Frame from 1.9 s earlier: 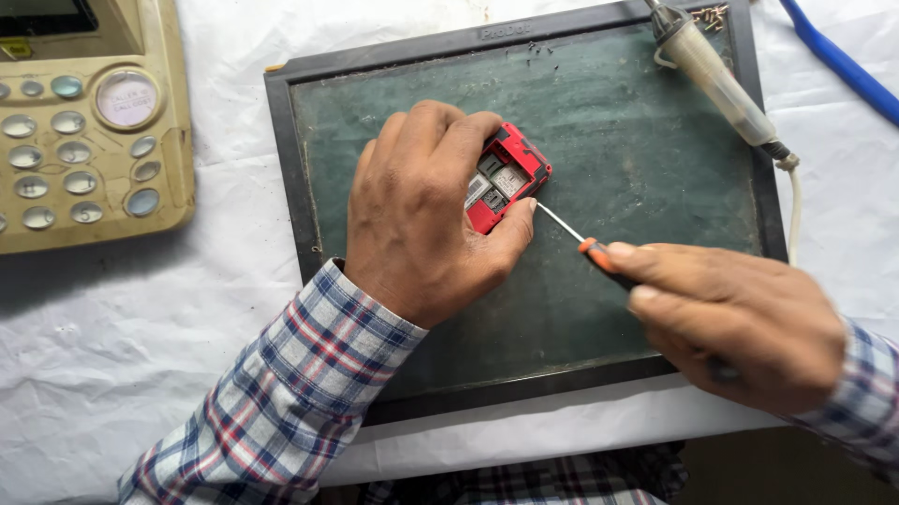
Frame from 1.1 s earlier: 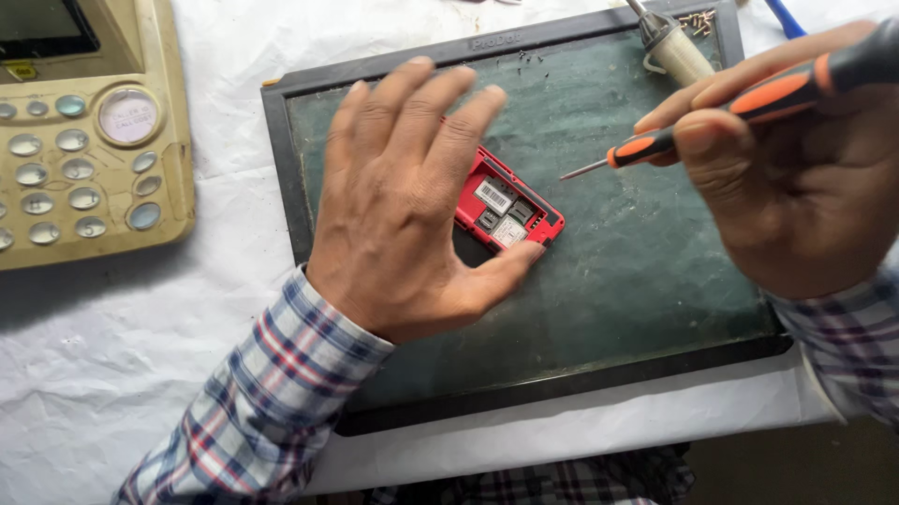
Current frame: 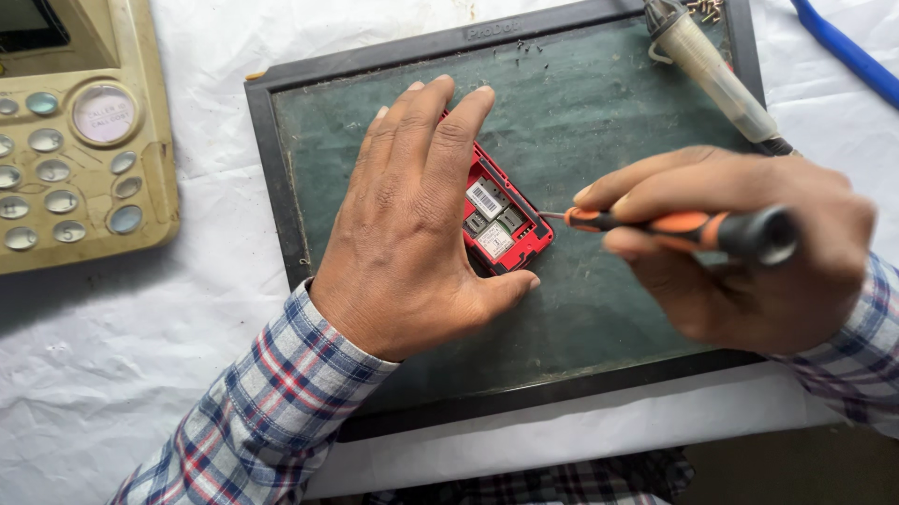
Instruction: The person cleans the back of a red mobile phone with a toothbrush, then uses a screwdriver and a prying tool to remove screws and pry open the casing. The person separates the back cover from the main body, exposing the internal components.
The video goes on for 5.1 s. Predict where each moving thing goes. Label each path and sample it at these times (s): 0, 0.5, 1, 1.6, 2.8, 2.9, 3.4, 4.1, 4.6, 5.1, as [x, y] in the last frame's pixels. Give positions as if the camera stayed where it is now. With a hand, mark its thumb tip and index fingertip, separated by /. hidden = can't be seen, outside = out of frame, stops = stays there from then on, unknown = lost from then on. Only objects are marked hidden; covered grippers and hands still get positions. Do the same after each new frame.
red mobile phone: [483, 198] [485, 203] [489, 214] [503, 204] [516, 156] [516, 158] [518, 160] [521, 158] [520, 160] [520, 152]
orange and black screwdriver: [660, 227] [636, 117] [689, 89] [688, 154] [690, 175] [680, 179] [667, 177] [619, 297] [607, 316] [765, 141]
left hand: [523, 280]/[477, 92] [521, 283]/[496, 122] [515, 311]/[515, 127] [537, 253]/[485, 79] [491, 248]/[442, 134] [484, 249]/[447, 152] [484, 244]/[456, 167] [491, 242]/[458, 177] [494, 238]/[462, 167] [536, 244]/[462, 150]
right hand: [612, 232]/[646, 206] [638, 92]/[620, 106] [716, 44]/[709, 60] [629, 162]/[681, 129] [635, 183]/[684, 162] [626, 197]/[672, 169] [605, 195]/[655, 160] [587, 305]/[638, 287] [585, 329]/[636, 322] [750, 136]/[734, 138]

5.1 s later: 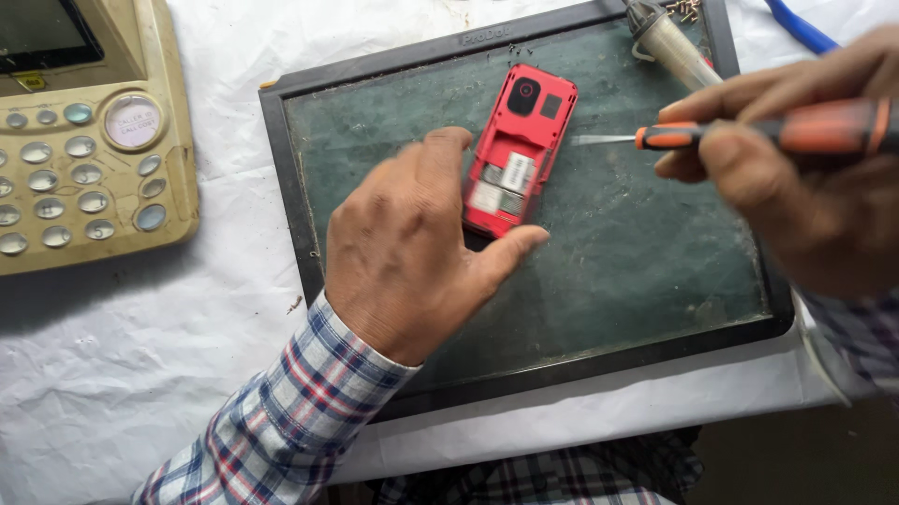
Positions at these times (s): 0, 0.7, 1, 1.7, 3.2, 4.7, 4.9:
red mobile phone: [518, 150] [540, 141] [534, 166] [523, 173] [531, 168] [556, 204] [559, 208]
orange and black screwdriver: [744, 137] [727, 80] [729, 76] [699, 121] [652, 266] [652, 111] [653, 121]
left hand: [534, 237]/[465, 148] [520, 184]/[573, 149] [478, 187]/[492, 128] [525, 230]/[490, 154] [532, 223]/[490, 145] [603, 208]/[576, 166] [605, 204]/[585, 164]
right hand: [729, 132]/[717, 136] [746, 60]/[727, 62] [750, 55]/[731, 59] [667, 146]/[696, 94] [636, 273]/[655, 256] [646, 152]/[583, 132] [643, 161]/[581, 145]

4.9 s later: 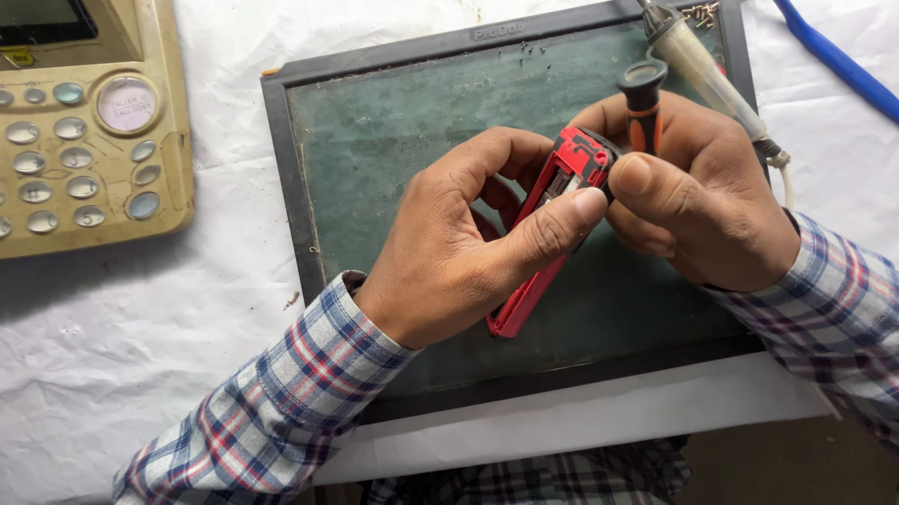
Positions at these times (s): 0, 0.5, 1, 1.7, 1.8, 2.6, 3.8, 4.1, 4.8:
red mobile phone: [548, 210] [538, 214] [548, 183] [540, 213] [540, 213] [562, 164] [533, 143] [546, 143] [541, 143]
orange and black screwdriver: [643, 129] [616, 138] [612, 140] [625, 129] [623, 132] [712, 148] [724, 133] [697, 147] [673, 148]
left hand: [592, 209]/[576, 168] [574, 204]/[551, 164] [556, 192]/[541, 170] [563, 183]/[562, 171] [561, 184]/[559, 172] [539, 140]/[452, 62] [501, 204]/[492, 100] [499, 220]/[481, 118] [498, 217]/[481, 118]
right hand: [631, 168]/[573, 149] [617, 173]/[569, 162] [612, 176]/[570, 161] [604, 176]/[575, 160] [605, 179]/[574, 164] [614, 227]/[666, 105] [729, 138]/[679, 130] [648, 171]/[642, 163] [621, 160]/[619, 161]

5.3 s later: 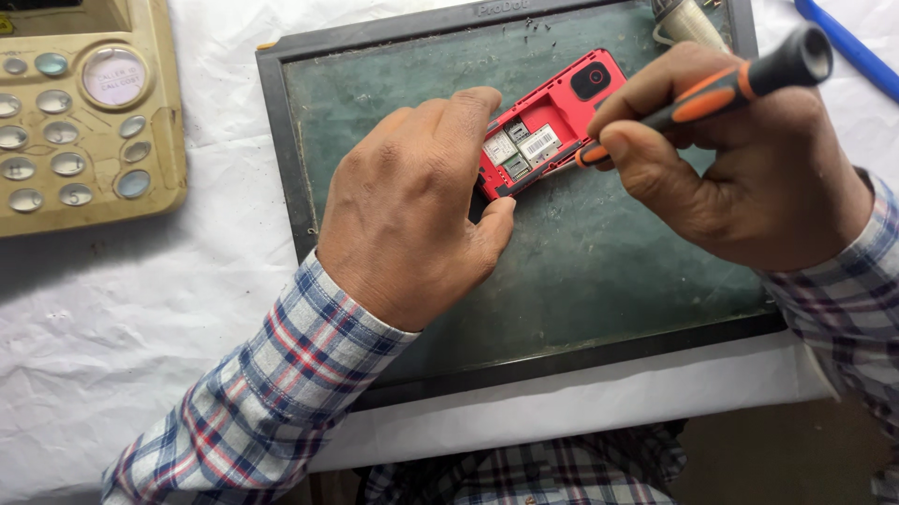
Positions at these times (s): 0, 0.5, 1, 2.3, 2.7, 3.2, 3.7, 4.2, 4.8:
red mobile phone: [549, 125] [544, 124] [547, 122] [542, 115] [541, 115] [541, 116] [543, 115] [564, 107] [592, 81]
orange and black screwdriver: [677, 112] [651, 71] [679, 102] [668, 267] [697, 175] [643, 109] [596, 268] [735, 220] [728, 108]
left hand: [502, 199]/[488, 102] [504, 194]/[493, 106] [502, 192]/[493, 112] [513, 185]/[481, 117] [510, 187]/[481, 117] [516, 188]/[486, 111] [513, 185]/[484, 109] [528, 164]/[495, 128] [533, 131]/[548, 128]
right hand: [609, 149]/[612, 130] [595, 134]/[587, 116] [624, 139]/[606, 120] [619, 271]/[615, 221] [635, 190]/[631, 158] [587, 155]/[579, 135] [592, 262]/[574, 224] [686, 209]/[694, 164] [674, 131]/[676, 163]

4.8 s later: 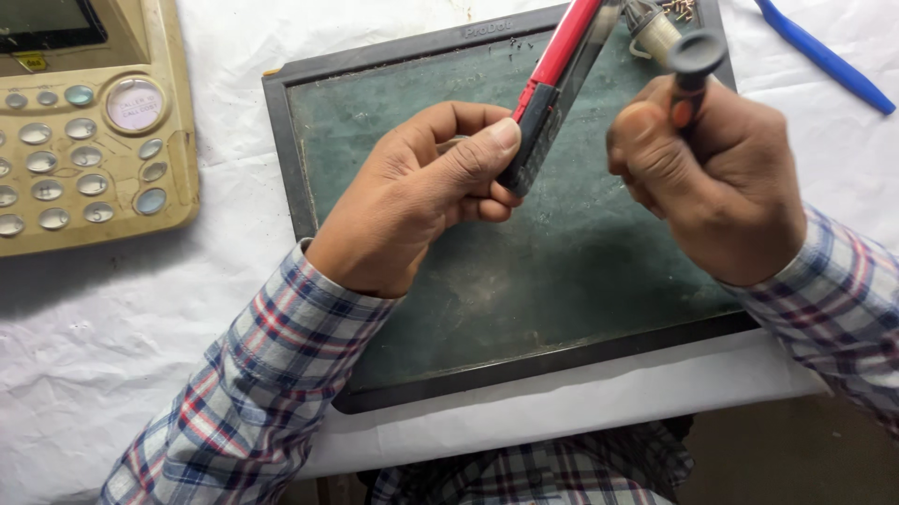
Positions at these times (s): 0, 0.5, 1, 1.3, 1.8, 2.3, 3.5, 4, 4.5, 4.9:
red mobile phone: [556, 84] [530, 83] [532, 70] [521, 73] [544, 84] [539, 104] [509, 161] [500, 153] [495, 138] [496, 134]
orange and black screwdriver: [685, 105] [617, 150] [625, 99] [606, 97] [611, 86] [697, 69] [701, 98] [699, 223] [637, 289] [697, 168]
left hand: [501, 132]/[521, 131] [530, 177]/[531, 138] [529, 171]/[515, 129] [557, 192]/[523, 148] [562, 204]/[536, 164] [524, 161]/[525, 152] [429, 86]/[482, 137] [414, 86]/[467, 133] [407, 84]/[462, 114] [419, 88]/[477, 122]
right hand: [636, 129]/[642, 159] [550, 217]/[571, 103] [578, 150]/[553, 80] [588, 145]/[537, 109] [617, 138]/[560, 129] [627, 127]/[618, 58] [725, 81]/[652, 110] [627, 238]/[643, 179] [562, 258]/[602, 227] [641, 186]/[654, 136]

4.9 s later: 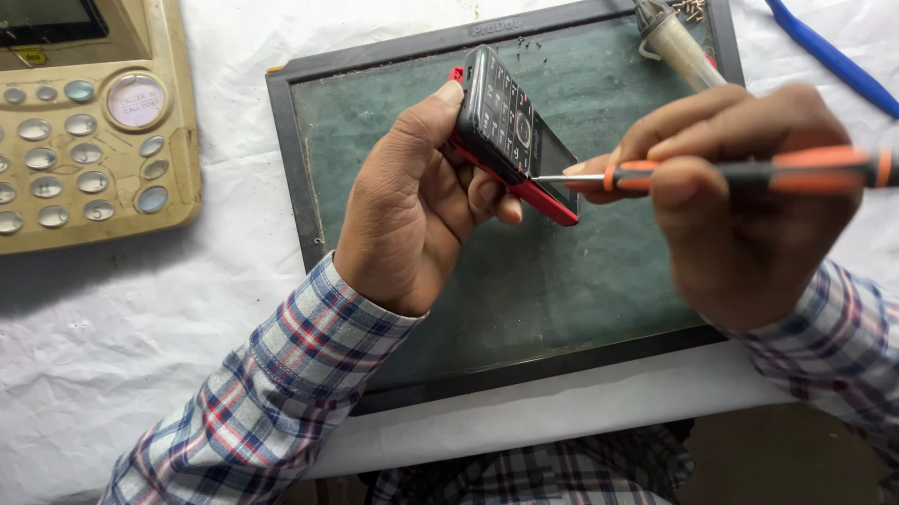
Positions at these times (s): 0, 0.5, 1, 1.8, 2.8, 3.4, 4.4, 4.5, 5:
red mobile phone: [514, 137] [524, 182] [558, 175] [554, 203] [555, 202] [538, 181] [541, 142] [538, 143] [540, 159]
orange and black screwdriver: [723, 175] [752, 101] [616, 128] [598, 94] [634, 97] [659, 96] [657, 156] [646, 154] [631, 160]
left hand: [438, 91]/[494, 126] [453, 115]/[507, 95] [495, 102]/[557, 105] [566, 249]/[550, 97] [565, 249]/[547, 94] [529, 179]/[554, 161] [532, 213]/[512, 75] [543, 205]/[521, 58] [548, 225]/[533, 87]
right hand: [667, 193]/[678, 143] [717, 87]/[685, 106] [560, 201]/[558, 144] [571, 162]/[548, 127] [593, 162]/[584, 150] [623, 174]/[610, 74] [579, 215]/[584, 119] [583, 218]/[584, 121] [600, 230]/[575, 180]

